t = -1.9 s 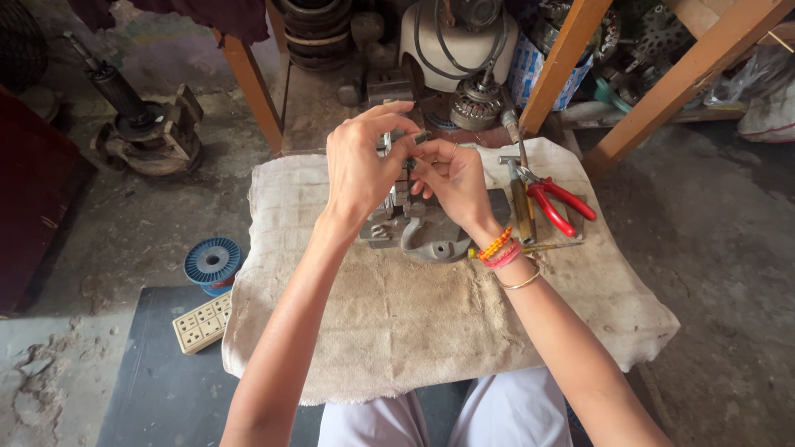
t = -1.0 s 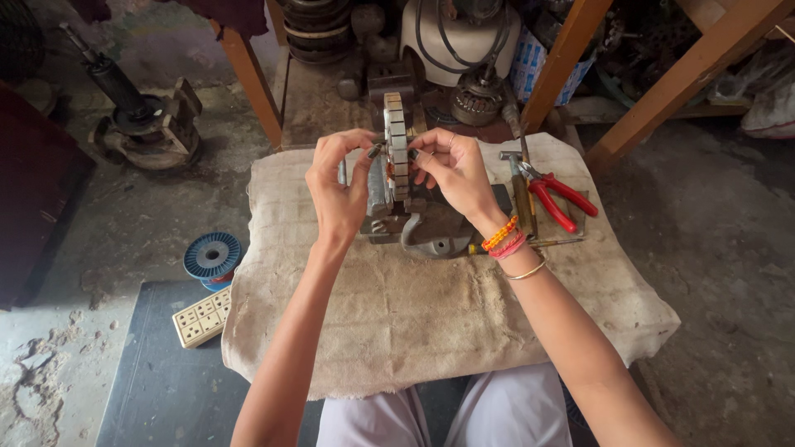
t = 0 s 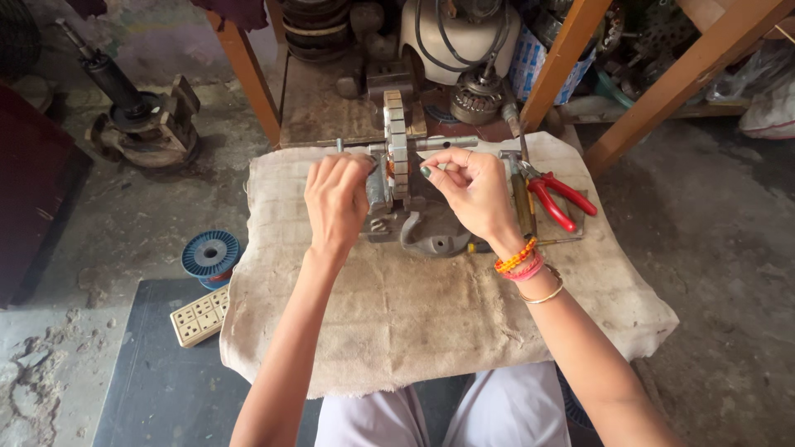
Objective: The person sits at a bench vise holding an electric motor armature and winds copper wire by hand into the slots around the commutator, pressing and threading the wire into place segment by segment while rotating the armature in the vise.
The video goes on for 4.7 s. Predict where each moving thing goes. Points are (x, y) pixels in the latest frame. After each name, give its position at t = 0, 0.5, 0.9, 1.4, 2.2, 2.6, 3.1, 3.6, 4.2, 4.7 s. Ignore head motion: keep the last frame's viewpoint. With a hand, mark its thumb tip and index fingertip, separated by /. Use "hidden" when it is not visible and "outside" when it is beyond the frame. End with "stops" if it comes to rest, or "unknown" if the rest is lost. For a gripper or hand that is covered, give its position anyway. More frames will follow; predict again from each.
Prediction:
thin copper wire: (410, 168) (422, 165) (440, 171) (443, 177) (438, 187) (420, 165) (418, 169) stops
left hand: (358, 165)/(370, 161) (366, 177)/(383, 157) (374, 173)/(376, 155) (422, 179)/(410, 106) (415, 169)/(408, 113) (417, 172)/(411, 117) (420, 182)/(411, 122) (424, 191)/(415, 128) (422, 186)/(411, 126) (420, 181)/(408, 121)
right hand: (431, 172)/(426, 170) (445, 168)/(443, 162) (465, 173)/(464, 168) (462, 181)/(459, 178) (445, 186)/(442, 181) (429, 176)/(420, 148) (421, 178)/(415, 156) (431, 184)/(426, 167) (435, 185)/(421, 169) (429, 182)/(416, 162)

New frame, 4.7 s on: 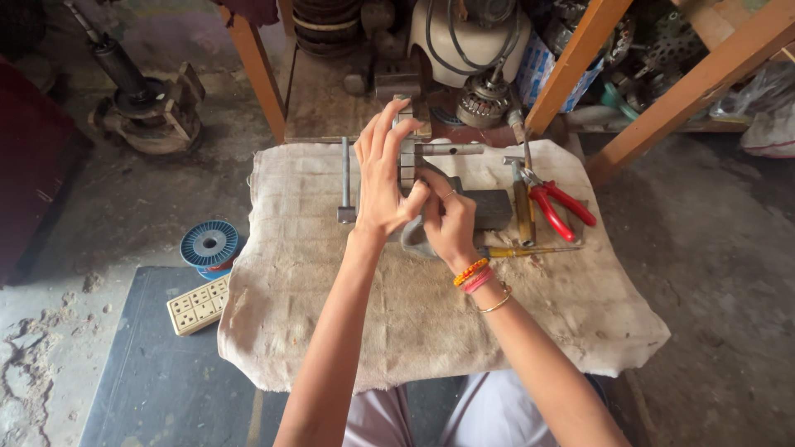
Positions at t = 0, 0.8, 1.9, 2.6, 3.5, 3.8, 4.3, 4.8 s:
thin copper wire: (421, 176) (429, 178) (432, 173) (442, 169) (442, 176) (447, 177) (442, 179) (412, 167)
left hand: (423, 184)/(415, 124) (432, 185)/(426, 122) (427, 209)/(424, 126) (424, 171)/(431, 161) (440, 176)/(446, 166) (441, 178)/(442, 170) (444, 181)/(450, 172) (398, 168)/(393, 169)
right hand: (432, 184)/(420, 164) (437, 181)/(427, 159) (450, 187)/(436, 169) (476, 182)/(449, 177) (424, 185)/(422, 167) (423, 187)/(422, 172) (432, 178)/(426, 171) (430, 171)/(429, 167)

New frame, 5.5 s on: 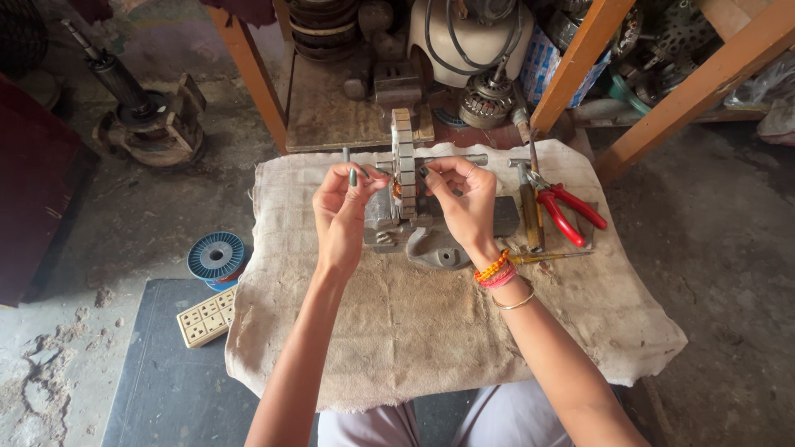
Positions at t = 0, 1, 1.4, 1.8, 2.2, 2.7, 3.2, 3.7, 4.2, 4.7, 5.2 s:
thin copper wire: (393, 175) (389, 222) (393, 221) (410, 206) (418, 201) (427, 173) (425, 168) (431, 167) (433, 171) (423, 157) (418, 164)
left hand: (363, 173)/(369, 172) (375, 229)/(383, 226) (410, 272)/(417, 262) (416, 301)/(428, 281) (378, 247)/(384, 196) (375, 230)/(385, 169) (420, 188)/(428, 118) (422, 181)/(427, 116) (423, 156)/(425, 119) (420, 144)/(423, 135) (418, 146)/(423, 135)
right hand: (427, 175)/(425, 169) (397, 254)/(383, 246) (400, 234)/(398, 226) (428, 213)/(415, 207) (434, 203)/(426, 203) (437, 178)/(431, 174) (436, 170)/(430, 167) (444, 167)/(440, 163) (445, 173)/(437, 170) (481, 157)/(432, 159) (417, 169)/(415, 163)

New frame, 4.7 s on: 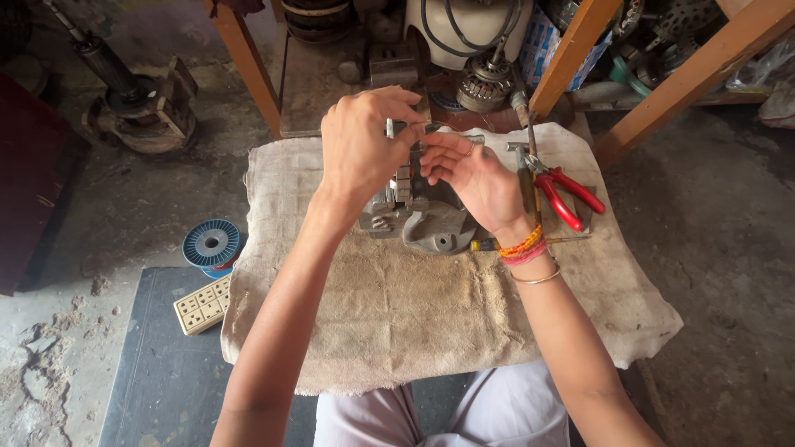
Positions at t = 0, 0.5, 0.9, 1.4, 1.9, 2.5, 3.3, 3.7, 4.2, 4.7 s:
thin copper wire: (419, 140) (414, 148) (402, 150) (396, 151) (390, 156) (402, 183) (429, 168) (447, 165) (446, 169) (417, 167)
left hand: (416, 126)/(419, 117) (414, 129)/(419, 117) (382, 156)/(384, 144) (376, 154)/(374, 151) (363, 160)/(363, 160) (370, 180)/(369, 179) (379, 183)/(380, 173) (383, 184)/(378, 168) (414, 183)/(405, 107) (420, 175)/(415, 115)
right hand: (478, 140)/(428, 143) (414, 153)/(412, 147) (415, 154)/(413, 152) (418, 153)/(418, 153) (419, 158)/(417, 156) (431, 194)/(425, 193) (458, 170)/(451, 166) (479, 162)/(473, 159) (462, 173)/(460, 163) (420, 179)/(414, 151)

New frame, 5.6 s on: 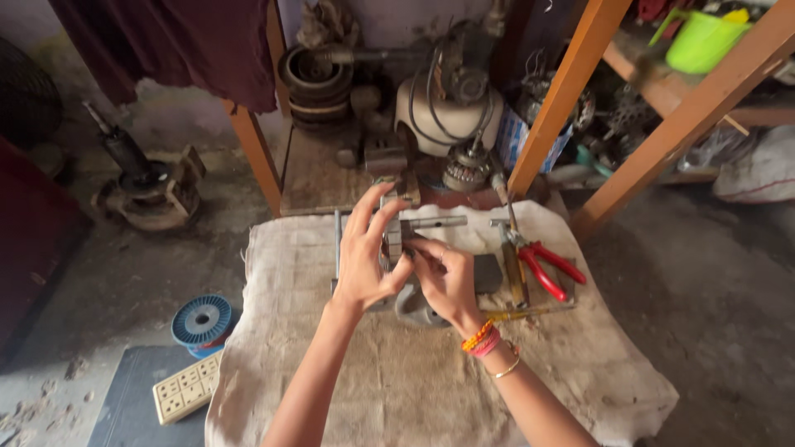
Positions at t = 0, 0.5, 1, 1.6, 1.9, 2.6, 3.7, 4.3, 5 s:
thin copper wire: (410, 243) (409, 242) (417, 235) (424, 236) (419, 228) (396, 230) (381, 250) (406, 251) (408, 253)
left hand: (406, 257)/(403, 204) (405, 259)/(403, 202) (408, 243)/(383, 181) (409, 233)/(410, 222) (406, 225)/(408, 216) (375, 233)/(376, 224) (364, 247)/(366, 247) (365, 263)/(373, 253) (367, 255)/(370, 252)
right hand: (415, 253)/(408, 242) (417, 247)/(411, 236) (429, 238)/(424, 231) (440, 254)/(426, 239) (428, 242)/(417, 231) (411, 234)/(406, 230) (404, 290)/(399, 289) (430, 252)/(425, 251) (434, 253)/(429, 252)

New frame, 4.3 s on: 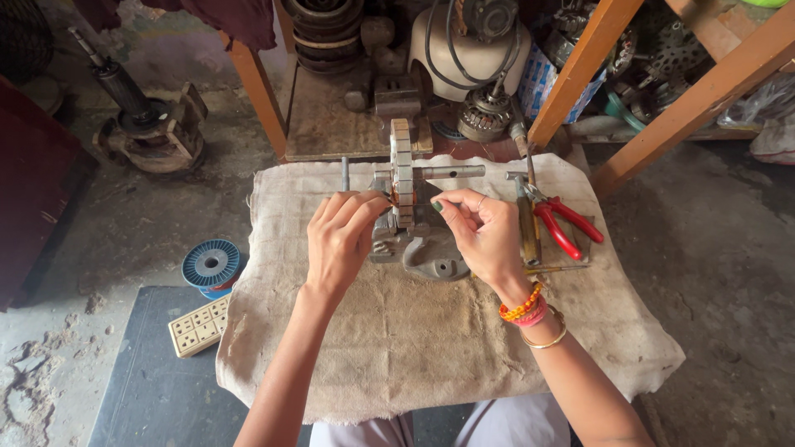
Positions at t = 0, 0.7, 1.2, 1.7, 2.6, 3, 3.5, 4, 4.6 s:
thin copper wire: (416, 202) (419, 204) (436, 193) (445, 199) (463, 213) (434, 164) (415, 170) (399, 170) (385, 189)
left hand: (373, 214)/(381, 203) (376, 205)/(378, 202) (376, 209)/(386, 184) (403, 254)/(390, 181) (435, 166)/(449, 121) (418, 161)/(424, 154) (399, 173)/(401, 160) (376, 174)/(375, 171) (374, 186)/(370, 188)
right hand: (441, 204)/(436, 203) (445, 206)/(440, 204) (458, 195)/(455, 192) (470, 204)/(466, 202) (483, 223)/(476, 216) (472, 183)/(455, 177) (419, 180)/(417, 174) (422, 178)/(421, 172) (422, 226)/(416, 222)

